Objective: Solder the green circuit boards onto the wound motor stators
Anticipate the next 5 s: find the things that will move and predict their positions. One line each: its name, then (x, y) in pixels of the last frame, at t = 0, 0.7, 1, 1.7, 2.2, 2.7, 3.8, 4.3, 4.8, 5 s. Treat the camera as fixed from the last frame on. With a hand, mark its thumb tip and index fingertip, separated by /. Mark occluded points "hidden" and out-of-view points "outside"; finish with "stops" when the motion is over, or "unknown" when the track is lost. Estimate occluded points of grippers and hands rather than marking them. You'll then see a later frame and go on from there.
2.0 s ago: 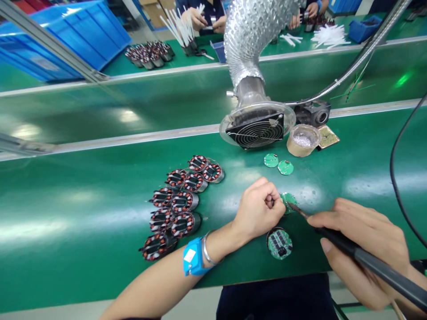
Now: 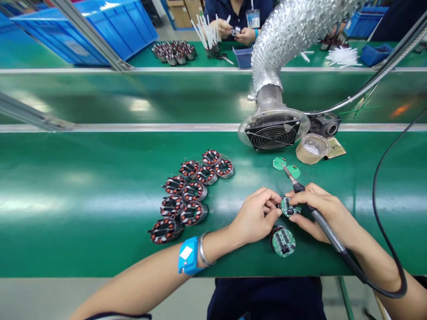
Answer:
soldering iron: (315, 213) (317, 210) (321, 208) (309, 223) (306, 228) (300, 227) (310, 223) (323, 220) (323, 221) (330, 216)
wound stator with green circuit board attached: (288, 206) (289, 209) (292, 210) (290, 213) (289, 212) (289, 210) (289, 206) (295, 206) stops
left hand: (280, 212)/(280, 205) (284, 222)/(289, 198) (297, 225)/(297, 208) (289, 221)/(296, 205) (297, 225)/(296, 202) (295, 221)/(290, 199) (291, 231)/(290, 187) (286, 211)/(288, 198) (285, 201)/(291, 206) (279, 196)/(288, 197)
right hand: (295, 215)/(291, 205) (292, 218)/(291, 198) (294, 230)/(298, 199) (289, 224)/(299, 206) (288, 222)/(294, 204) (291, 221)/(291, 202) (290, 218)/(299, 202) (293, 219)/(307, 208) (293, 216)/(304, 204) (300, 215)/(312, 198)

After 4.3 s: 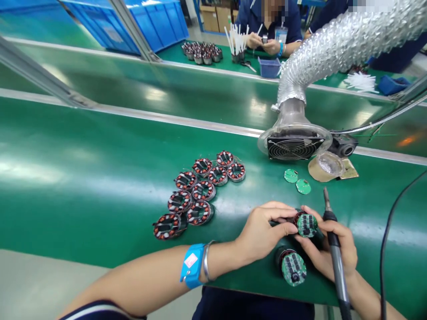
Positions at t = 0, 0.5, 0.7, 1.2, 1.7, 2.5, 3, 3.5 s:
soldering iron: (334, 244) (334, 246) (343, 242) (347, 241) (344, 244) (325, 241) (322, 246) (319, 244)
wound stator with green circuit board attached: (305, 224) (307, 222) (309, 223) (307, 222) (300, 219) (290, 223) stops
left hand: (296, 227)/(300, 214) (297, 218)/(303, 224) (292, 211)/(301, 213) (307, 231)/(301, 206) (304, 233)/(299, 203) (295, 239)/(299, 210) (297, 241)/(295, 213) (298, 242)/(289, 215)
right hand: (300, 237)/(318, 229) (300, 234)/(316, 223) (309, 234)/(324, 219) (311, 237)/(328, 218) (305, 238)/(325, 221) (298, 236)/(307, 221) (298, 235)/(303, 224) (297, 235)/(302, 226)

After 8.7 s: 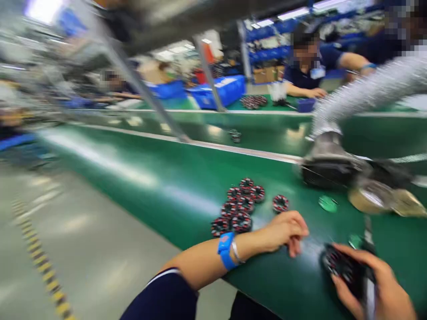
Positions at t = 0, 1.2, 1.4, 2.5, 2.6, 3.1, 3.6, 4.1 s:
soldering iron: (369, 276) (364, 286) (387, 275) (380, 294) (381, 299) (386, 296) (368, 300) outside
wound motor stator: (336, 261) (342, 269) (341, 269) (337, 269) (337, 269) (342, 272) (341, 274) (340, 276)
round green circuit board: (356, 241) (356, 241) (360, 249) (343, 267) (342, 269) (343, 270) (339, 262) (343, 271)
left hand: (315, 239)/(308, 233) (328, 252)/(312, 247) (331, 248)/(311, 248) (340, 269)/(329, 260) (341, 273)/(328, 265) (349, 288)/(331, 273) (329, 268)/(330, 268) (332, 271)/(330, 272)
right hand: (334, 264)/(341, 246) (347, 286)/(349, 259) (374, 266)/(368, 248) (347, 281)/(350, 269) (345, 281)/(351, 269) (353, 281)/(353, 264) (355, 285)/(335, 269) outside

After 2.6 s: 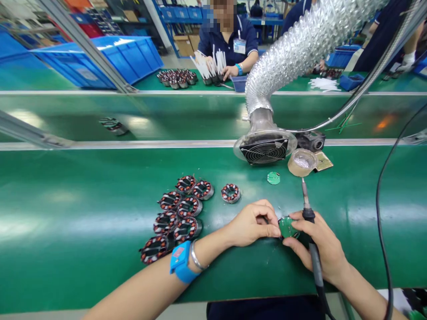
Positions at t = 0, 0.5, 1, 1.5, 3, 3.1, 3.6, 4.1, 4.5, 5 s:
soldering iron: (312, 238) (314, 236) (304, 245) (329, 299) (317, 301) (320, 302) (330, 268) (335, 268) (319, 305) (317, 304)
left hand: (285, 235)/(277, 230) (292, 242)/(280, 236) (278, 232)/(278, 232) (280, 234)/(279, 236) (280, 230)/(279, 235) (280, 230)/(279, 234) (276, 226)/(277, 225) (273, 229)/(279, 228) (277, 231)/(277, 235) (279, 230)/(278, 235)
right hand: (290, 237)/(292, 227) (294, 235)/(292, 223) (295, 238)/(280, 235) (329, 296)/(313, 273) (311, 285)/(297, 267) (315, 291)/(300, 272) (313, 245)/(304, 236) (320, 258)/(312, 239) (314, 291)/(297, 271) (313, 291)/(297, 269)

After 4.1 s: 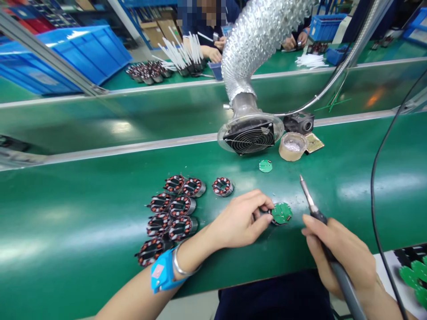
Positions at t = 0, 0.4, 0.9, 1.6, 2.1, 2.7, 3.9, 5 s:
soldering iron: (327, 244) (313, 280) (312, 279) (336, 254) (309, 234) (306, 237) (327, 280) (309, 231)
left hand: (267, 216)/(274, 214) (272, 217)/(273, 221) (273, 216)/(273, 220) (273, 215)/(273, 220) (263, 218)/(275, 215) (280, 221)/(276, 225) (274, 220)/(274, 224) (282, 224)/(282, 225)
right hand: (313, 237)/(303, 220) (309, 268)/(291, 252) (308, 268)/(291, 250) (319, 243)/(308, 228) (291, 225)/(286, 215) (290, 223)/(283, 222) (319, 268)/(303, 255) (291, 222)/(283, 211)

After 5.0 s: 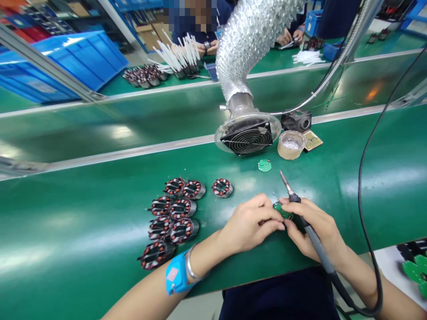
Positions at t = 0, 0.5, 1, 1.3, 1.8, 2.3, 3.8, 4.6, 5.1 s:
soldering iron: (310, 229) (307, 217) (303, 223) (328, 254) (310, 267) (313, 270) (304, 221) (307, 221) (312, 219)
wound motor stator: (282, 214) (282, 217) (280, 216) (280, 215) (281, 214) (280, 215) (268, 216) (270, 216) (278, 218)
left hand: (282, 223)/(282, 224) (283, 215)/(277, 219) (275, 213)/(271, 217) (274, 214)/(271, 219) (274, 214)/(272, 220) (273, 213)/(270, 219) (272, 221)/(275, 208) (271, 228)/(274, 207) (281, 230)/(285, 208)
right hand: (291, 221)/(283, 210) (288, 205)/(279, 197) (292, 215)/(274, 204) (312, 242)/(296, 218) (308, 257)/(290, 243) (310, 260)/(291, 244) (284, 213)/(275, 209) (282, 223)/(282, 211) (283, 246)/(288, 207)

